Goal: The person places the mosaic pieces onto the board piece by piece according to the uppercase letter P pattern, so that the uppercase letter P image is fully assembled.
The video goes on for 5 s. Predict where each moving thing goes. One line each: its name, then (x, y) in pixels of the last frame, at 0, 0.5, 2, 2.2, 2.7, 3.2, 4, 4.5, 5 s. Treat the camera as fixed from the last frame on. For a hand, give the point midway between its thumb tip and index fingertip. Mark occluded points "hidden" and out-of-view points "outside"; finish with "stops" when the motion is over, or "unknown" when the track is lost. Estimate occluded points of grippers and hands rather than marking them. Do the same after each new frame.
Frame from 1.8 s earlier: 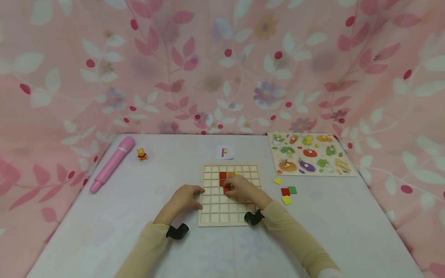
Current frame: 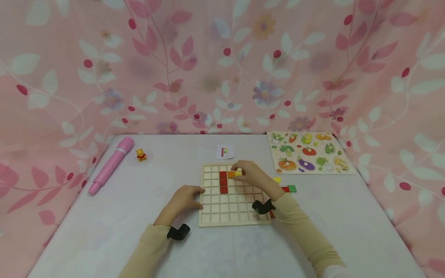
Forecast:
red square tile: (272, 214) (272, 214) (274, 213) (274, 213) (270, 203) (254, 193) (227, 193) stops
right hand: (231, 176) (266, 176) (271, 216) (271, 216) (265, 207) (248, 198) (221, 196) (220, 198) (219, 199)

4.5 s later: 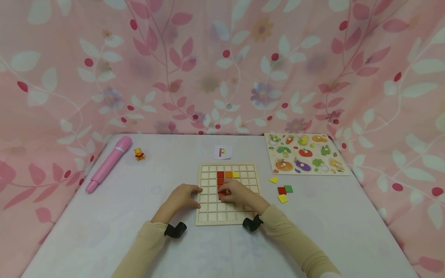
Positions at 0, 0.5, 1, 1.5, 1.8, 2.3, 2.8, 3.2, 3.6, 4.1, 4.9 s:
red square tile: (282, 191) (282, 191) (282, 191) (282, 191) (282, 191) (282, 191) (282, 191) (281, 190) (281, 190) (281, 187) (246, 195)
right hand: (217, 197) (216, 198) (217, 198) (237, 187) (255, 182) (279, 183) (281, 190) (279, 192) (281, 192) (279, 188) (242, 197)

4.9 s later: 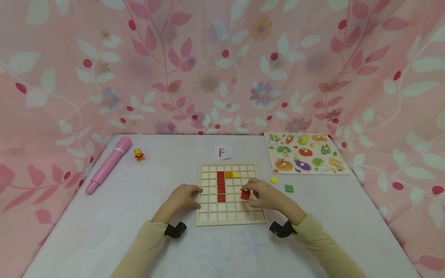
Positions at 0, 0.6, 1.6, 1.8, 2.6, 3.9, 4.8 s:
red square tile: (245, 195) (223, 207) stops
right hand: (242, 197) (220, 209) (218, 210) (218, 211) (217, 209) (264, 182) (287, 187)

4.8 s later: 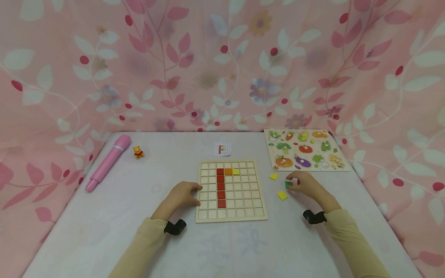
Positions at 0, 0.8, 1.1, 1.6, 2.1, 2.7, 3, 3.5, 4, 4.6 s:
green square tile: (289, 185) (288, 185) (286, 181) (270, 176) (256, 175) (240, 181) (234, 184) (232, 187) stops
right hand: (286, 185) (287, 187) (283, 184) (267, 178) (252, 177) (235, 184) (230, 187) (227, 189) (226, 188) (251, 172)

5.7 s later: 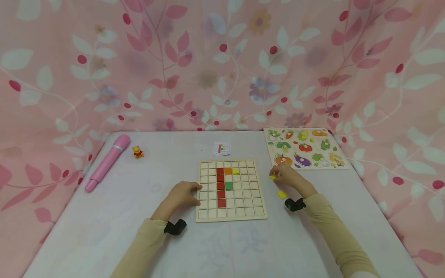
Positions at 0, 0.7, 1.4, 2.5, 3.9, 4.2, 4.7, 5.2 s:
yellow quarter-circle tile: (273, 177) (270, 175) (252, 182) (238, 183) stops
right hand: (271, 179) (267, 179) (247, 185) (236, 186) (263, 174) (276, 183) (279, 195) (277, 193)

